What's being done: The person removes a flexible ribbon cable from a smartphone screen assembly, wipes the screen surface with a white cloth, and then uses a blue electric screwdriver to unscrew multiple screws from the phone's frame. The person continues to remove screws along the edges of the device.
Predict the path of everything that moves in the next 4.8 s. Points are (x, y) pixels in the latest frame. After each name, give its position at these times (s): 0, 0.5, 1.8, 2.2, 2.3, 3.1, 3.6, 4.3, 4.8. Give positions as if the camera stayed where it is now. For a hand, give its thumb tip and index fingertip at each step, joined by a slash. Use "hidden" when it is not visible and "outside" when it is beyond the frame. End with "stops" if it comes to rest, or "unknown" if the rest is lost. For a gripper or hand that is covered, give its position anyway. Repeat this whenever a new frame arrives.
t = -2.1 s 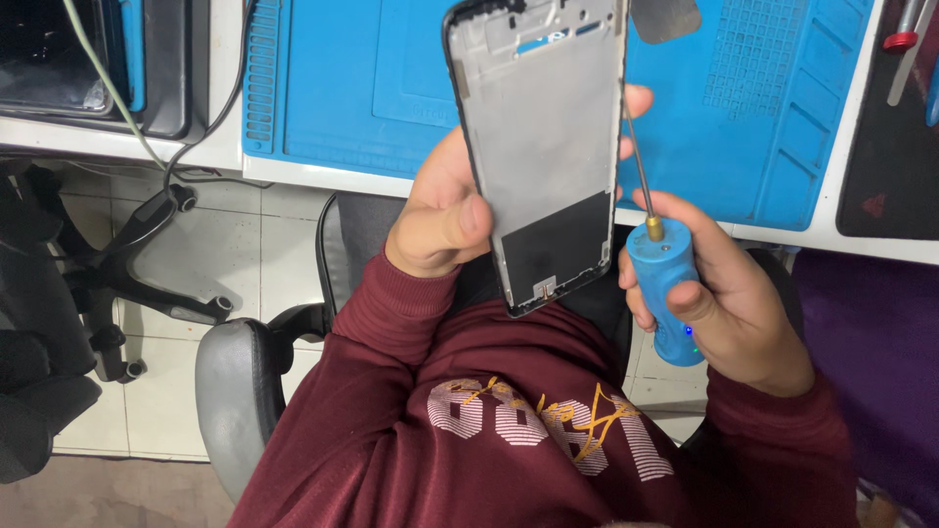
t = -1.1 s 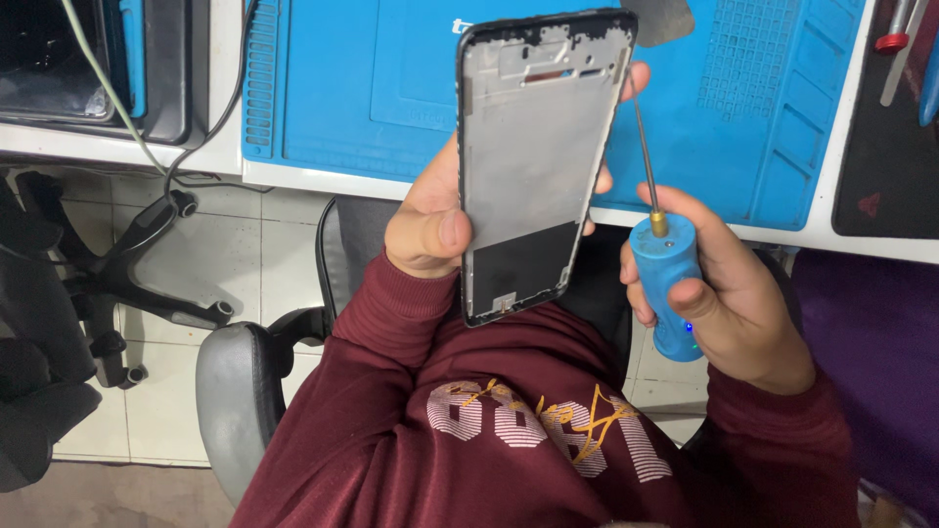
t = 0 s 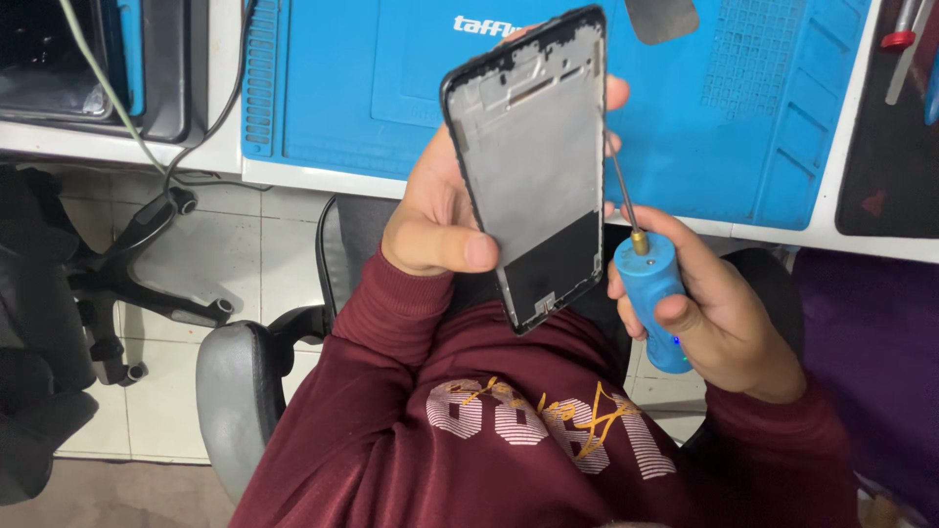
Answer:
smartphone frame with silver plate: (537, 172) (548, 179) (555, 181) (558, 182) (557, 181) (548, 173) (542, 163) (547, 169) (537, 169)
blue electric screwdriver: (654, 293) (661, 289) (670, 270) (671, 261) (670, 262) (666, 294) (663, 293) (671, 273) (673, 288)
left hand: (485, 250)/(553, 49) (500, 255)/(547, 40) (498, 250)/(584, 82) (496, 247)/(585, 81) (493, 246)/(584, 83) (484, 243)/(570, 76) (478, 234)/(566, 57) (484, 239)/(572, 67) (475, 235)/(564, 59)
right hand: (675, 310)/(628, 212) (682, 302)/(636, 205) (689, 289)/(648, 186) (688, 282)/(649, 174) (687, 284)/(649, 176) (680, 311)/(647, 212) (677, 314)/(643, 216) (682, 293)/(649, 194) (682, 311)/(649, 213)

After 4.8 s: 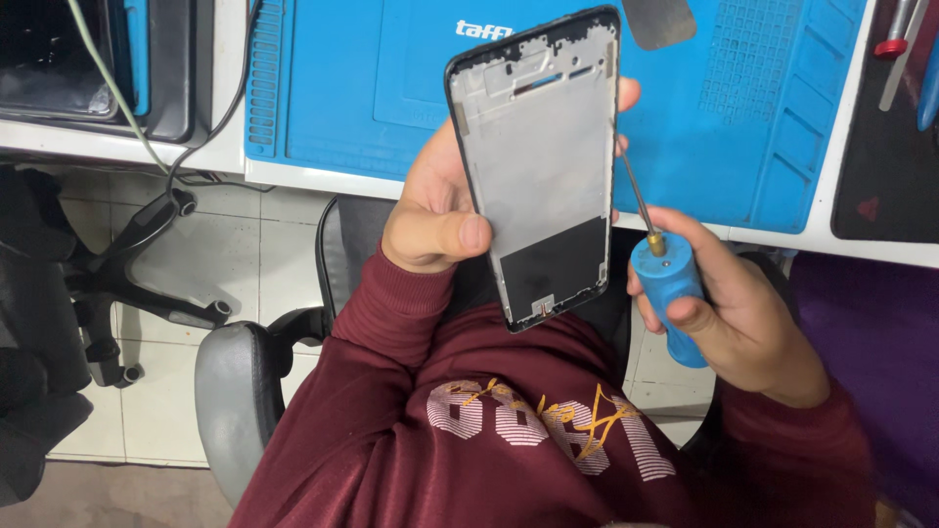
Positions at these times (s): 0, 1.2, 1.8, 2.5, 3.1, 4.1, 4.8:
smartphone frame with silver plate: (540, 170) (515, 187) (499, 206) (498, 190) (508, 195) (501, 187) (494, 186)
blue electric screwdriver: (672, 290) (674, 286) (731, 267) (751, 262) (740, 257) (750, 254) (766, 243)
left hand: (479, 234)/(567, 63) (422, 113)/(528, 70) (440, 92)/(566, 96) (458, 84)/(563, 106) (471, 94)/(581, 97) (462, 92)/(571, 92) (444, 87)/(548, 95)
right hand: (681, 312)/(649, 216) (683, 314)/(651, 214) (713, 302)/(708, 206) (728, 302)/(717, 196) (721, 296)/(716, 192) (728, 294)/(718, 190) (742, 275)/(736, 181)

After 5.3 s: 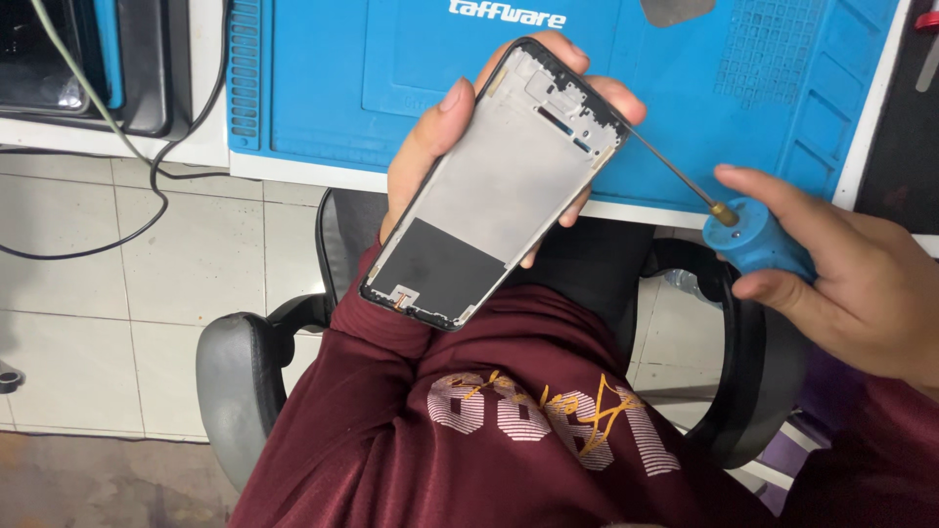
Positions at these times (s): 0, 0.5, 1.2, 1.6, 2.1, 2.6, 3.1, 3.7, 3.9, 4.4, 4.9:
smartphone frame with silver plate: (494, 188) (492, 190) (500, 193) (496, 191) (493, 198) (487, 204) (499, 202) (535, 212) stops
blue electric screwdriver: (759, 249) (757, 249) (746, 238) (751, 233) (754, 236) (765, 258) (758, 256) (700, 275) (697, 273) (696, 275) (703, 283)
left hand: (443, 83)/(565, 70) (445, 81)/(567, 76) (459, 91)/(579, 83) (463, 77)/(575, 97) (467, 77)/(592, 82) (459, 92)/(573, 82) (453, 115)/(564, 62) (463, 173)/(537, 63) (460, 179)/(536, 65) (451, 174)/(529, 67) (450, 171)/(530, 57)
right hand: (734, 290)/(727, 183) (732, 289)/(723, 180) (722, 279)/(714, 168) (732, 278)/(712, 165) (748, 276)/(705, 172) (757, 303)/(717, 200) (747, 292)/(712, 190) (701, 300)/(667, 199) (704, 295)/(667, 197) (705, 302)/(664, 201) (709, 316)/(667, 213)

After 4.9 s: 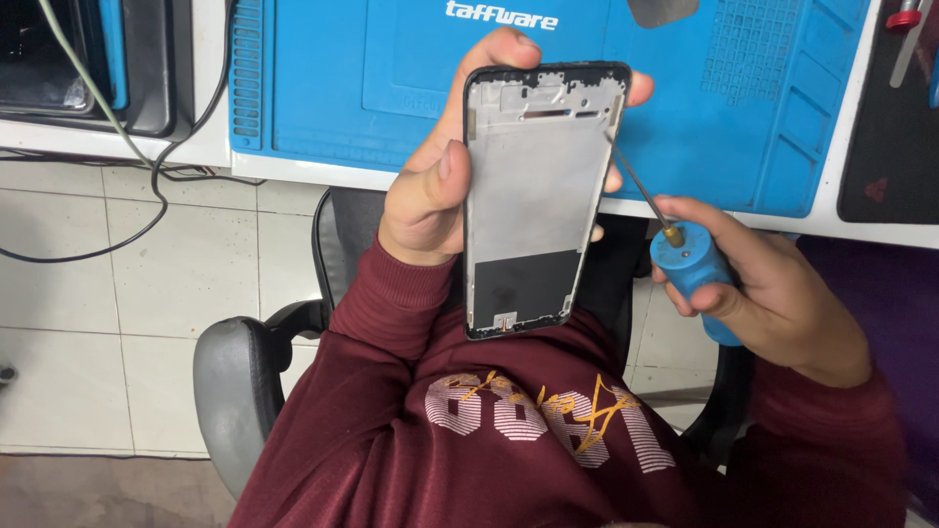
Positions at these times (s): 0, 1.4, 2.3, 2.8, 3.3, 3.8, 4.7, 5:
smartphone frame with silver plate: (536, 199) (542, 188) (545, 189) (546, 191) (547, 194) (548, 192) (533, 177) (528, 171)
blue electric screwdriver: (695, 274) (685, 291) (690, 277) (691, 268) (693, 271) (691, 269) (686, 293) (686, 308)
left hand: (450, 158)/(525, 50) (454, 188)/(501, 64) (458, 187)/(507, 57) (460, 191)/(513, 61) (463, 194)/(512, 64) (463, 196)/(513, 67) (443, 182)/(480, 57) (437, 170)/(476, 43)
right hand: (702, 305)/(659, 207) (690, 316)/(654, 221) (692, 302)/(659, 202) (693, 295)/(664, 194) (695, 300)/(664, 197) (696, 297)/(663, 195) (684, 319)/(652, 225) (684, 335)/(650, 243)

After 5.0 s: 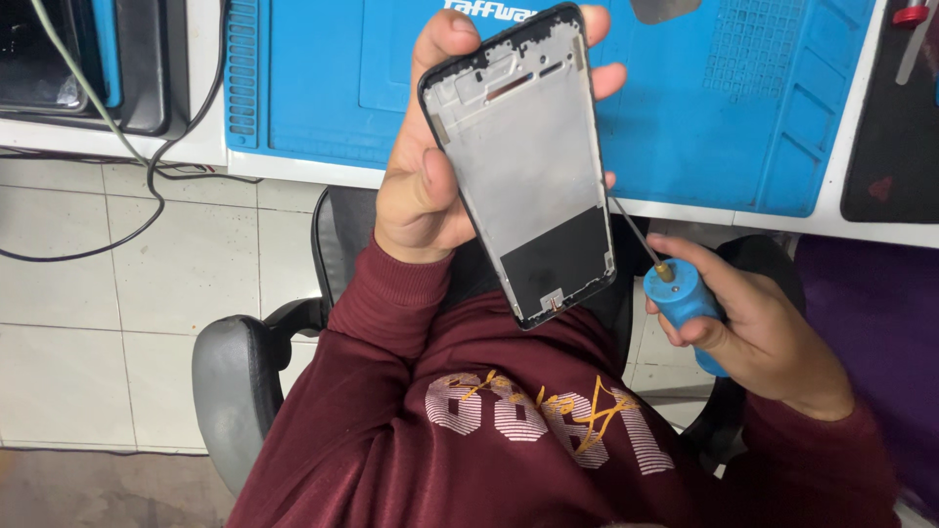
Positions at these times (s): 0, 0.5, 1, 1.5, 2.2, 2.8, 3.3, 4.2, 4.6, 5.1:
smartphone frame with silver plate: (525, 169) (539, 193) (489, 189) (482, 183) (487, 183) (501, 187) (547, 217) (469, 125) (449, 110) (440, 112)
blue electric screwdriver: (687, 307) (701, 273) (738, 248) (753, 253) (748, 242) (733, 211) (702, 156) (680, 290) (676, 273) (674, 265)
left hand: (433, 168)/(472, 37) (440, 145)/(521, 40) (422, 82)/(543, 75) (430, 69)/(549, 66) (437, 71)/(557, 55) (479, 71)/(587, 66) (585, 125)/(629, 126) (610, 156)/(544, 16) (589, 146)/(525, 20) (576, 143)/(511, 36)
right hand: (684, 334)/(651, 241) (698, 301)/(669, 198) (723, 279)/(705, 182) (735, 293)/(717, 193) (728, 281)/(709, 177) (707, 249)/(692, 135) (660, 173)/(683, 80) (704, 293)/(647, 202) (690, 279)/(637, 196) (686, 269)/(640, 185)

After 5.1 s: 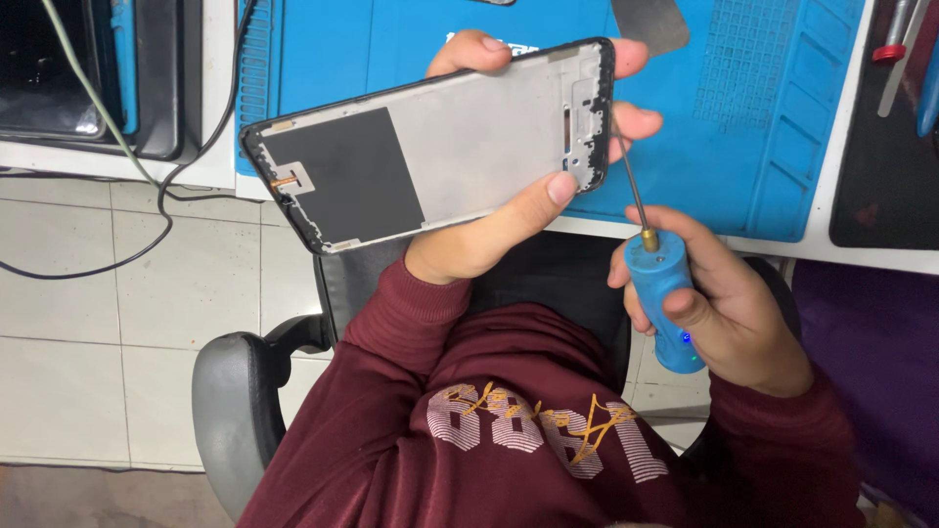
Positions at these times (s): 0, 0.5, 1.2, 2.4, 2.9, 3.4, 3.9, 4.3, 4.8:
smartphone frame with silver plate: (436, 148) (420, 150) (426, 161) (413, 156) (428, 153) (440, 142) (442, 138) (446, 120) (433, 123)
blue electric screwdriver: (666, 292) (666, 313) (671, 293) (665, 320) (681, 311) (707, 296) (708, 298) (744, 283) (740, 291)
left hand: (567, 177)/(503, 81) (558, 182)/(491, 83) (557, 188)/(497, 97) (551, 189)/(488, 86) (555, 210)/(509, 90) (555, 216)/(530, 98) (553, 220)/(533, 98) (519, 192)/(553, 66) (517, 170)/(542, 82)
right hand: (677, 298)/(632, 213) (670, 331)/(633, 234) (670, 301)/(640, 215) (666, 340)/(632, 248) (681, 332)/(646, 238) (705, 317)/(671, 220) (691, 322)/(671, 225) (715, 312)/(701, 213) (710, 320)/(698, 221)

